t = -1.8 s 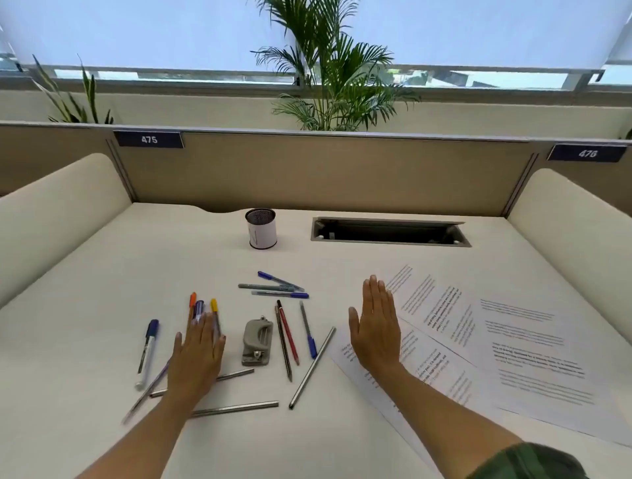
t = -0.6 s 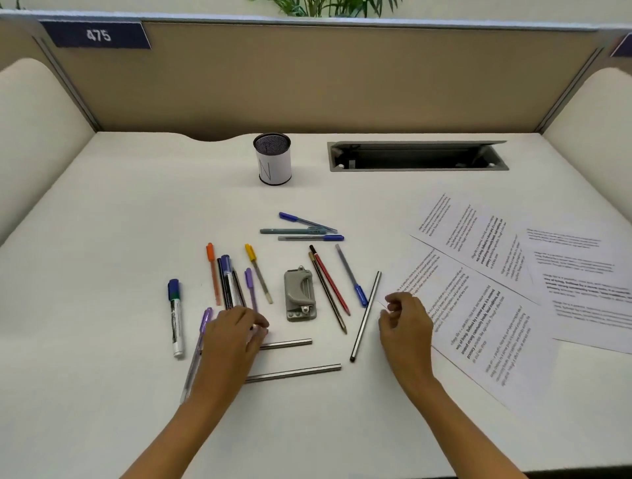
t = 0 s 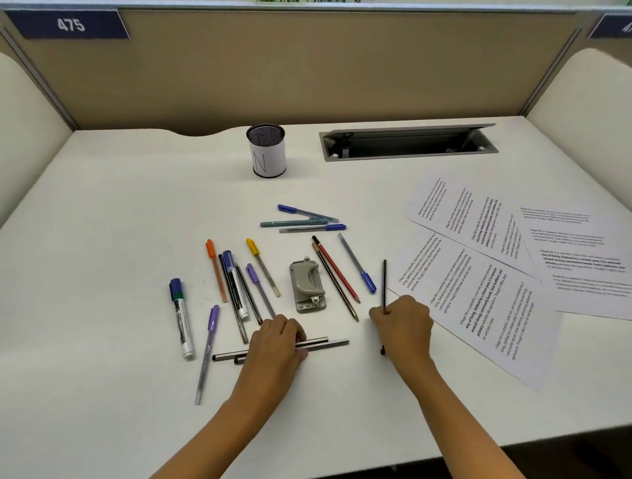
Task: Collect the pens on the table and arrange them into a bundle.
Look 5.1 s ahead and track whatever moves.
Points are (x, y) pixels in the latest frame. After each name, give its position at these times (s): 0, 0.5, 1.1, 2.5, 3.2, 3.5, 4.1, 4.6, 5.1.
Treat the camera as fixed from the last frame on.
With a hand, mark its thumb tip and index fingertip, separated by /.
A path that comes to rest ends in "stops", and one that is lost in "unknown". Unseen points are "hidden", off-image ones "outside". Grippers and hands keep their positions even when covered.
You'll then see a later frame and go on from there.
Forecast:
bundle of pens and pencils: (286, 350) (284, 357) (324, 303) (267, 284) (289, 288) (292, 286) (260, 278) (255, 275) (251, 268)
left hand: (308, 341)/(305, 327) (300, 354)/(304, 341) (321, 289)/(327, 286) (270, 253)/(285, 262) (296, 234)/(325, 277) (300, 241)/(322, 269) (269, 250)/(272, 255) (265, 251)/(270, 253) (262, 247)/(267, 250)
right hand: (384, 311)/(393, 321) (386, 315)/(387, 317) (322, 317)/(329, 310) (349, 282)/(354, 273) (319, 249)/(310, 252) (307, 246)/(298, 244) (356, 255)/(361, 248) (324, 218)/(324, 217) (301, 231)/(307, 222)

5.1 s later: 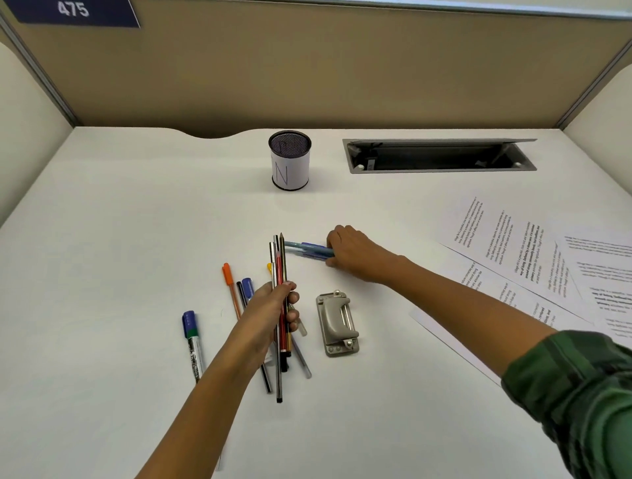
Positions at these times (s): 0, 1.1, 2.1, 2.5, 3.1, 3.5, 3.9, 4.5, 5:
bundle of pens and pencils: (280, 310) (295, 271) (302, 298) (299, 299) (289, 305) (296, 304) (299, 307) (265, 290) (226, 318)
left hand: (291, 283)/(297, 286) (313, 248)/(307, 257) (307, 265)/(320, 271) (309, 262)/(320, 271) (298, 269)/(307, 274) (307, 270)/(312, 271) (299, 265)/(316, 277) (289, 274)/(284, 272) (250, 318)/(234, 300)
right hand: (327, 256)/(334, 245) (306, 274)/(298, 268) (312, 277)/(317, 276) (349, 258)/(334, 255) (380, 278)/(391, 269) (403, 280)/(406, 279) (313, 290)/(316, 295) (317, 309)/(293, 315) (265, 329)/(245, 339)

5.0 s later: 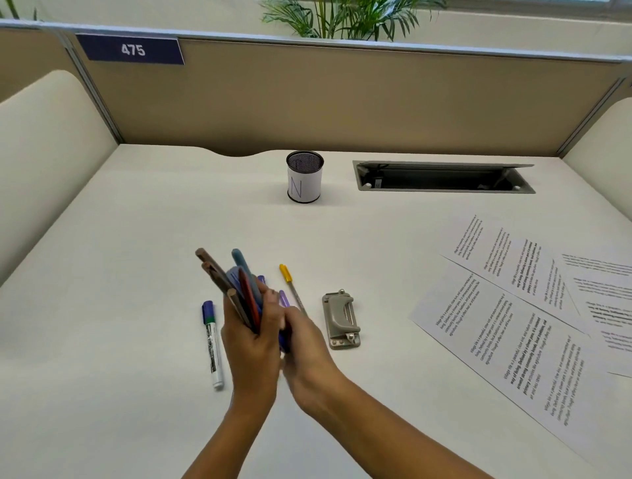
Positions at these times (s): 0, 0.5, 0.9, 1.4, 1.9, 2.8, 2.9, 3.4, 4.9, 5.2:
bundle of pens and pencils: (246, 294) (143, 367) (156, 341) (205, 324) (215, 314) (236, 318) (236, 318) (237, 323) (259, 287) (268, 313)
left hand: (267, 292)/(254, 278) (167, 348)/(155, 347) (177, 338)/(176, 348) (221, 333)/(197, 341) (225, 318)/(219, 335) (244, 316)/(243, 320) (244, 316)/(242, 320) (244, 320)/(248, 328) (288, 285)/(257, 262) (260, 326)/(242, 310)
right hand: (277, 310)/(260, 317) (300, 334)/(288, 336) (264, 350)/(260, 345) (243, 353)/(250, 356) (272, 305)/(293, 293) (282, 314)/(292, 307) (286, 309)/(295, 301) (261, 322)/(272, 321) (252, 286)/(246, 282) (252, 312)/(252, 311)

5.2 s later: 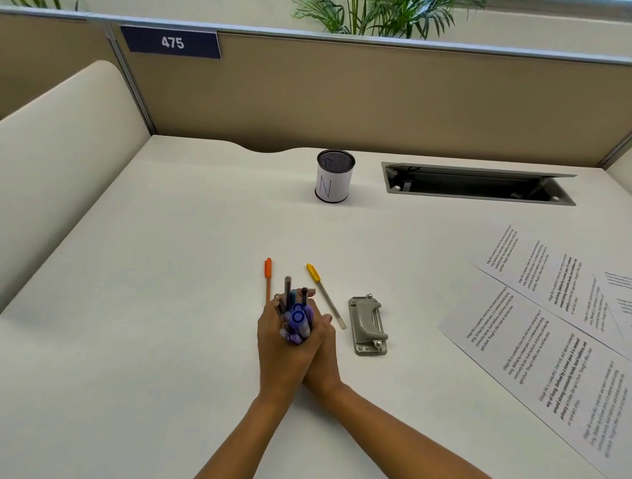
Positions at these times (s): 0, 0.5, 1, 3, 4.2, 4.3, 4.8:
bundle of pens and pencils: (295, 314) (297, 277) (282, 283) (291, 298) (178, 321) (179, 322) (183, 324)
left hand: (286, 327)/(268, 309) (238, 277)/(250, 271) (244, 282)/(252, 286) (315, 307)/(306, 292) (222, 307)/(170, 311) (227, 310)/(170, 309) (229, 310)/(171, 309)
right hand: (283, 314)/(280, 312) (300, 297)/(317, 281) (296, 298)/(301, 287) unknown

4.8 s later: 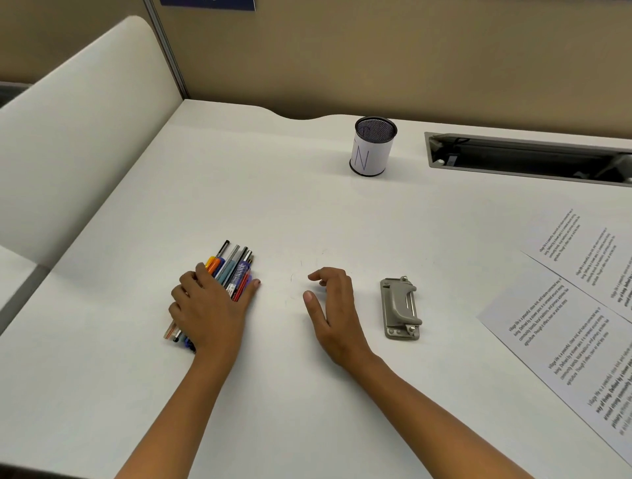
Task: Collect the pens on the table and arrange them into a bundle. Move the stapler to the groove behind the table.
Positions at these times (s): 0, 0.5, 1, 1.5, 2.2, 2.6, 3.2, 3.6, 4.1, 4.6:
bundle of pens and pencils: (213, 292) (211, 292) (211, 306) (214, 290) stops
gray hole punch (stapler): (400, 309) (400, 309) (400, 309) (394, 304) (410, 306) (407, 303) (417, 303) (482, 263) (497, 176) (477, 174)
left hand: (259, 283)/(202, 277) (257, 281)/(193, 269) (279, 283)/(232, 259) (345, 310)/(323, 273) (345, 311)/(325, 274) (346, 311)/(325, 275) (352, 309)/(330, 275) (429, 290)/(409, 252) (450, 281)/(432, 250) (446, 280)/(432, 250)
right hand: (309, 293)/(310, 280) (310, 293)/(310, 280) (351, 292)/(352, 269) (398, 301)/(386, 275) (371, 308)/(425, 299) (382, 310)/(422, 294) (389, 305)/(439, 283) (452, 264)/(511, 243) (470, 179)/(518, 163) (456, 174)/(496, 163)

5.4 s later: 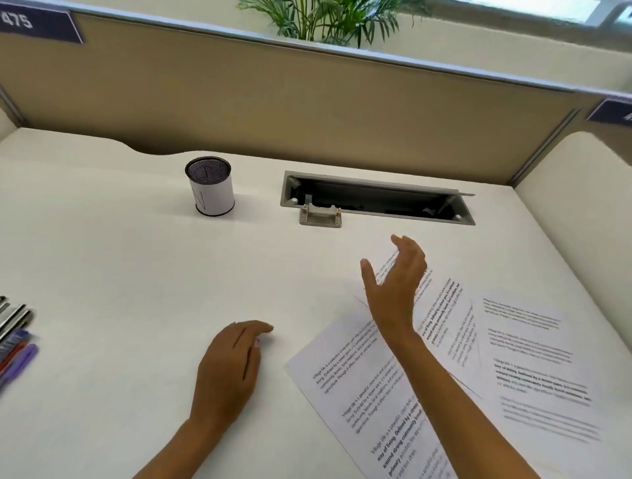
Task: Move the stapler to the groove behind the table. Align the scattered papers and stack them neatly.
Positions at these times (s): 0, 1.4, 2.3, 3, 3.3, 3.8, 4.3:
printed paper sheet: (380, 405) (348, 399) (317, 372) hidden hidden hidden hidden
printed paper sheet: (439, 311) (439, 311) (341, 266) (346, 277) (342, 286) stops
printed paper sheet: (538, 375) (427, 378) (379, 372) (362, 410) (346, 424) (349, 431) (342, 435)
left hand: (257, 346)/(272, 331) (325, 382)/(296, 343) (323, 345)/(303, 307) (305, 343)/(300, 314) (310, 352)/(310, 321) (303, 367)/(310, 334) (302, 374)/(308, 341)
right hand: (369, 264)/(398, 242) (457, 354)/(464, 334) (388, 326)/(437, 315) (412, 365)/(422, 358) (399, 373)/(428, 370) (391, 375)/(425, 365) (397, 374)/(430, 363)

